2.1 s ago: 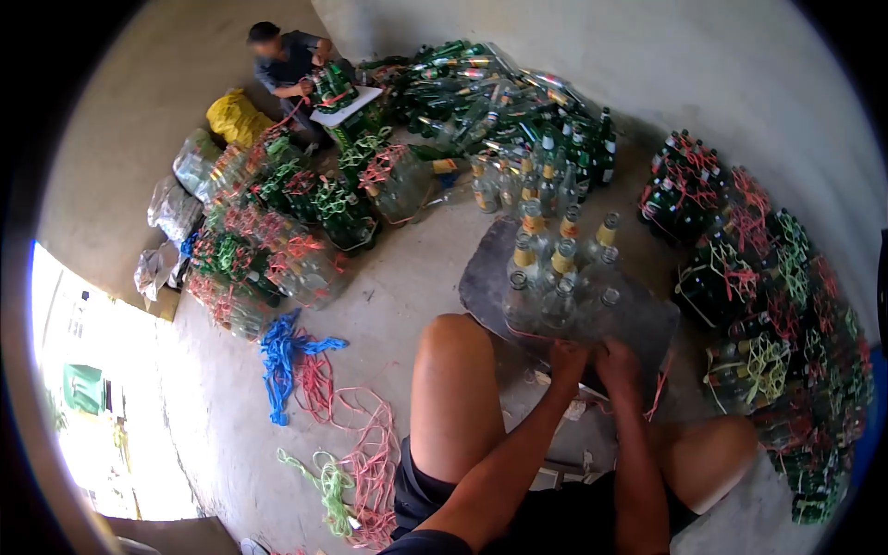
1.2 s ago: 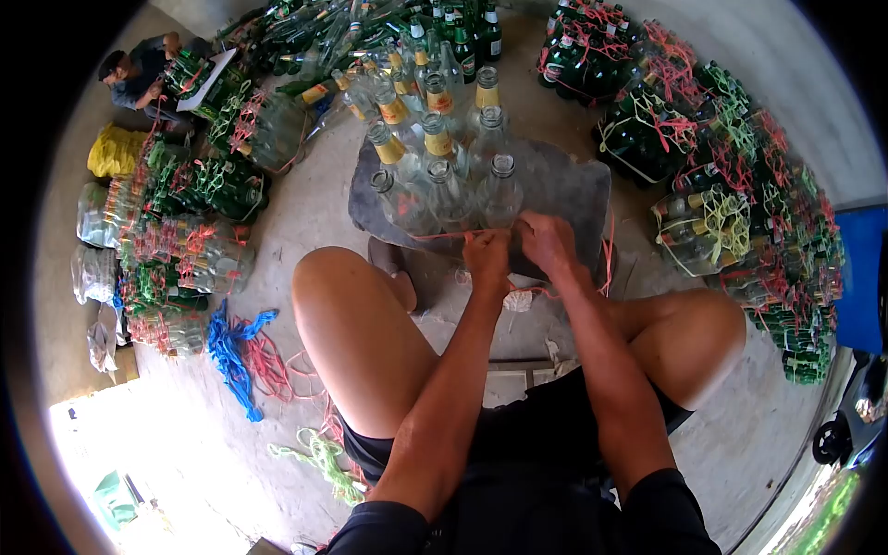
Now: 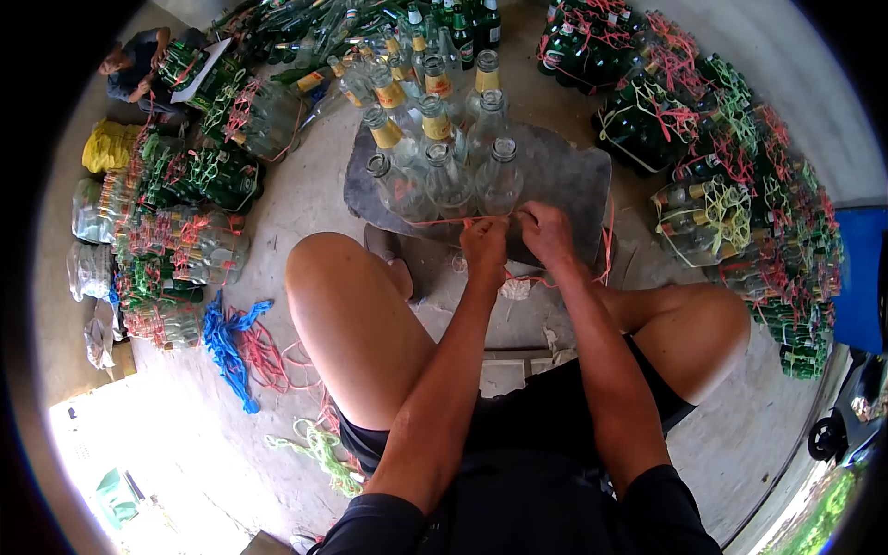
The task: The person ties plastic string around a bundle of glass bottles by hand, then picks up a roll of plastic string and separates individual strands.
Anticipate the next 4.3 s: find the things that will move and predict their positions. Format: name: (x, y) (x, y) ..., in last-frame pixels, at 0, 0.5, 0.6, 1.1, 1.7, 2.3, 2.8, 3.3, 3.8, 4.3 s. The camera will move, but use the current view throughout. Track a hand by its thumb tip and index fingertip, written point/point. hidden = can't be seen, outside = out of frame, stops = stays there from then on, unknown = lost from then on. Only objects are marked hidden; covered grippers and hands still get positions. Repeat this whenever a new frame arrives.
right hand: (523, 213)/(521, 213) (525, 215)/(523, 215) (525, 216)/(522, 217) (527, 207)/(530, 211) (523, 220)/(522, 225) (522, 226)/(522, 233) (511, 218)/(512, 219) (510, 215)/(512, 216) (510, 217)/(512, 218) (509, 217)/(506, 222)

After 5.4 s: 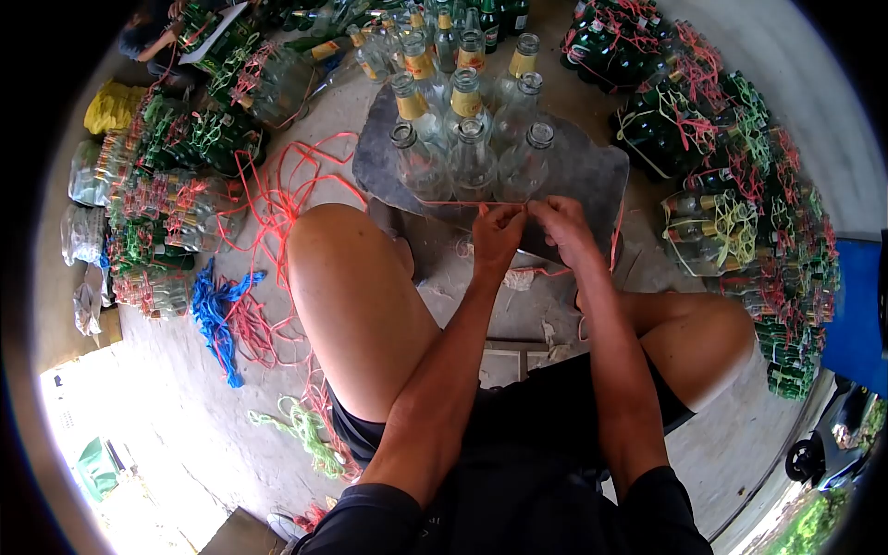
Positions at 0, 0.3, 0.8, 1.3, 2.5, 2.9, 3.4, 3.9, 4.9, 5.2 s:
right hand: (532, 203)/(540, 219) (532, 201)/(539, 217) (532, 207)/(525, 208) (528, 205)/(524, 210) (531, 206)/(526, 209) (530, 206)/(525, 214) (532, 207)/(528, 214) (533, 208)/(531, 218) (539, 195)/(537, 207) (536, 197)/(532, 207)

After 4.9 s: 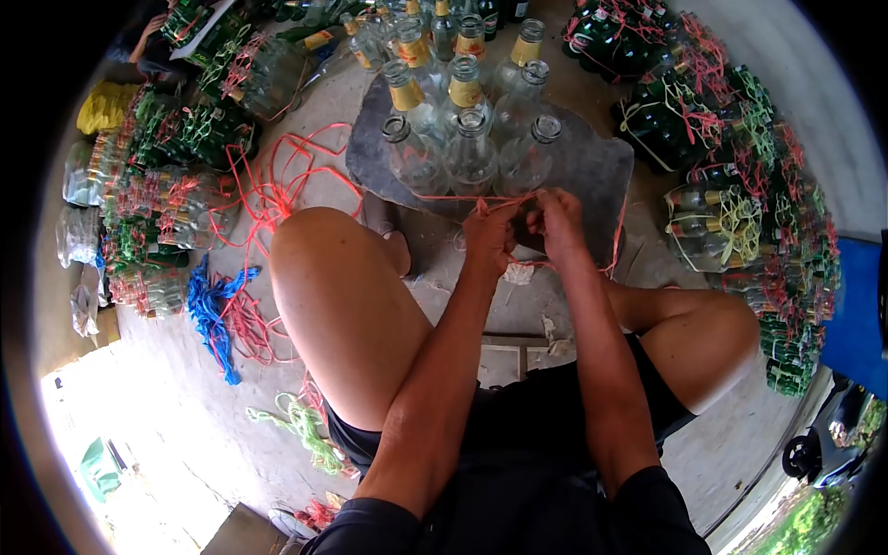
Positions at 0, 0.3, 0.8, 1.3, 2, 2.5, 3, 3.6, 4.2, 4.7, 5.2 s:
red plastic tying string: (495, 200) (493, 200) (490, 200) (491, 204) (484, 208) (474, 208) (469, 211) (483, 212) (479, 222) stops
left hand: (516, 202)/(511, 205) (516, 203)/(513, 204) (512, 203)/(511, 203) (503, 210)/(512, 206) (503, 212)/(507, 203) (507, 213)/(507, 203) (502, 220)/(503, 206) (505, 222)/(513, 211) (492, 234)/(502, 220) (503, 255)/(511, 260) (524, 278)/(523, 274)
right hand: (542, 189)/(539, 202) (539, 192)/(534, 202) (537, 191)/(531, 196) (544, 205)/(541, 210) (507, 211)/(507, 210) (515, 208)/(516, 208) (517, 204)/(515, 211) (529, 206)/(520, 215) (518, 216)/(513, 223) (508, 226)/(502, 230) (513, 230)/(507, 233)

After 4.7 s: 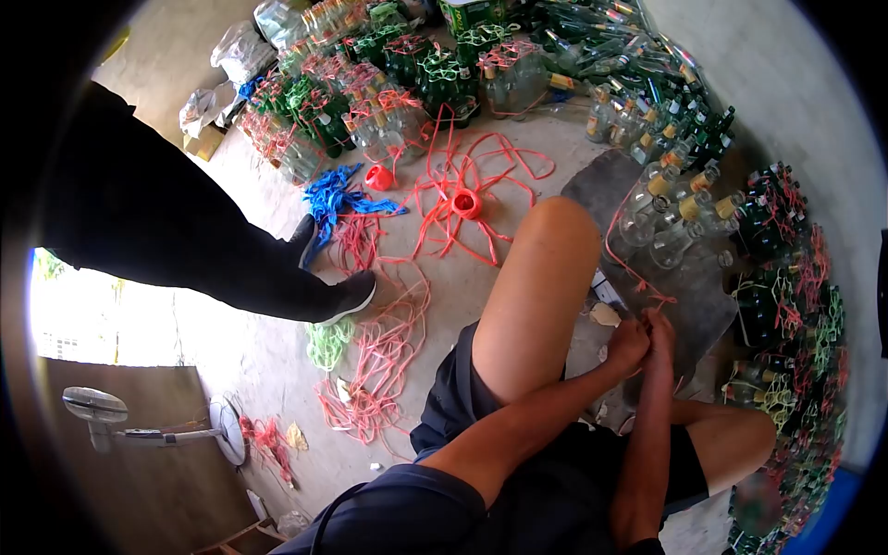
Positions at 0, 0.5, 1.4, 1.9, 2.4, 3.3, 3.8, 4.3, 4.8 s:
red plastic tying string: (648, 289) (649, 289) (651, 290) (650, 298) (652, 310) (651, 310) (645, 264) (650, 253) (650, 253)
large roll of red plastic string: (466, 204) (466, 204) (466, 204) (466, 204) (466, 204) (469, 188) (451, 161) (443, 98) (491, 98)
left hand: (641, 325)/(641, 333) (648, 347)/(645, 346) (664, 354)/(674, 342) (477, 213)/(477, 206) (493, 209)/(494, 204) (482, 190)/(473, 194) (454, 155)/(454, 147) (408, 89)/(433, 73) (507, 124)/(497, 103)
right hand: (653, 309)/(646, 310) (656, 313)/(649, 314) (648, 320)/(643, 321) (634, 327)/(631, 337) (635, 323)/(629, 336) (630, 331)/(635, 343) (646, 302)/(647, 292) (467, 172)/(471, 141) (511, 193)/(500, 207)

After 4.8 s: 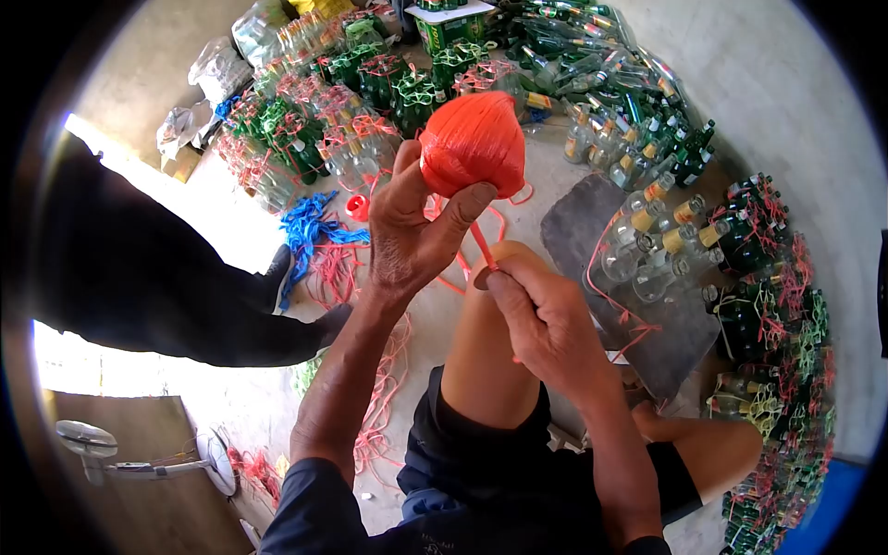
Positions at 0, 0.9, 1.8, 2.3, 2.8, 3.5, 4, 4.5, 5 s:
large roll of red plastic string: (472, 147) (465, 191) (455, 217) (460, 225) (470, 232) (443, 200) (427, 187) (430, 207) (436, 257)
left hand: (492, 192)/(480, 166) (481, 234)/(468, 215) (464, 263)/(446, 248) (470, 268)/(458, 253) (481, 276)/(454, 268) (455, 228)/(440, 218) (438, 198)/(430, 197) (441, 221)/(436, 218) (446, 259)/(431, 267)
right hand: (496, 273)/(485, 283) (585, 307)/(566, 322) (581, 327)/(569, 339) (601, 274)/(585, 288) (592, 239)/(581, 255) (605, 228)/(590, 246) (626, 331)/(614, 340) (655, 391)/(647, 395) (735, 425)/(738, 416)

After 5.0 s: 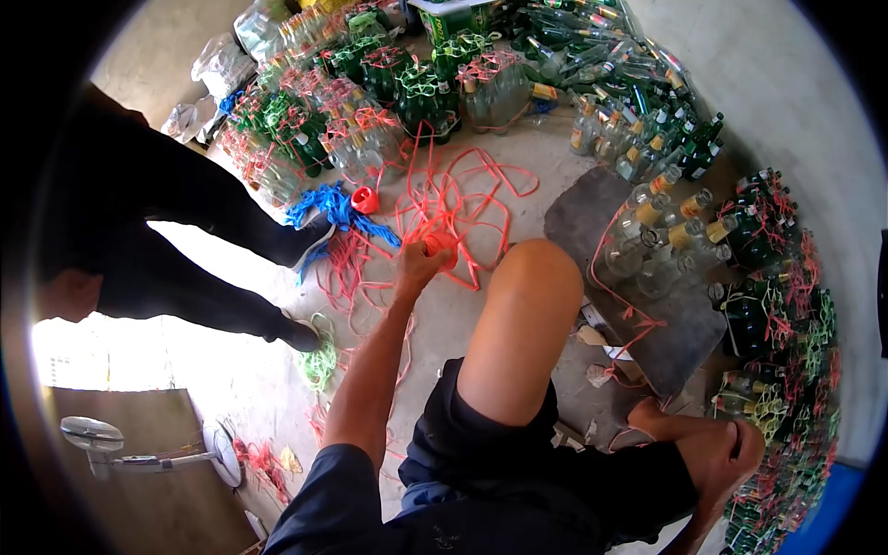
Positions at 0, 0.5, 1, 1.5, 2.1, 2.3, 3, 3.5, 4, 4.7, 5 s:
large roll of red plastic string: (438, 250) (460, 250) (468, 225) (478, 225) stops
loose tangle of red plastic string: (444, 215) (444, 215) (444, 215) (444, 215) (444, 215) (443, 209) (449, 187) (444, 201) stops
left hand: (447, 252)/(433, 260) (470, 252)/(457, 254) (481, 231)/(471, 227) (484, 230)/(478, 218) (432, 245)/(428, 234) (435, 247)/(433, 236) (470, 206)/(473, 201) (438, 253)/(435, 244) (413, 232)/(409, 223) (458, 219)/(457, 213) (467, 224)/(463, 212)
right hand: (737, 429)/(741, 420) (733, 432)/(736, 428) (691, 377)/(694, 375) (631, 336)/(634, 334) (616, 328)/(619, 326) (614, 324)/(617, 322) (606, 322)/(610, 322) (596, 323)/(599, 322) (592, 310)/(595, 310) (589, 313)/(593, 314) (589, 321)/(592, 322)

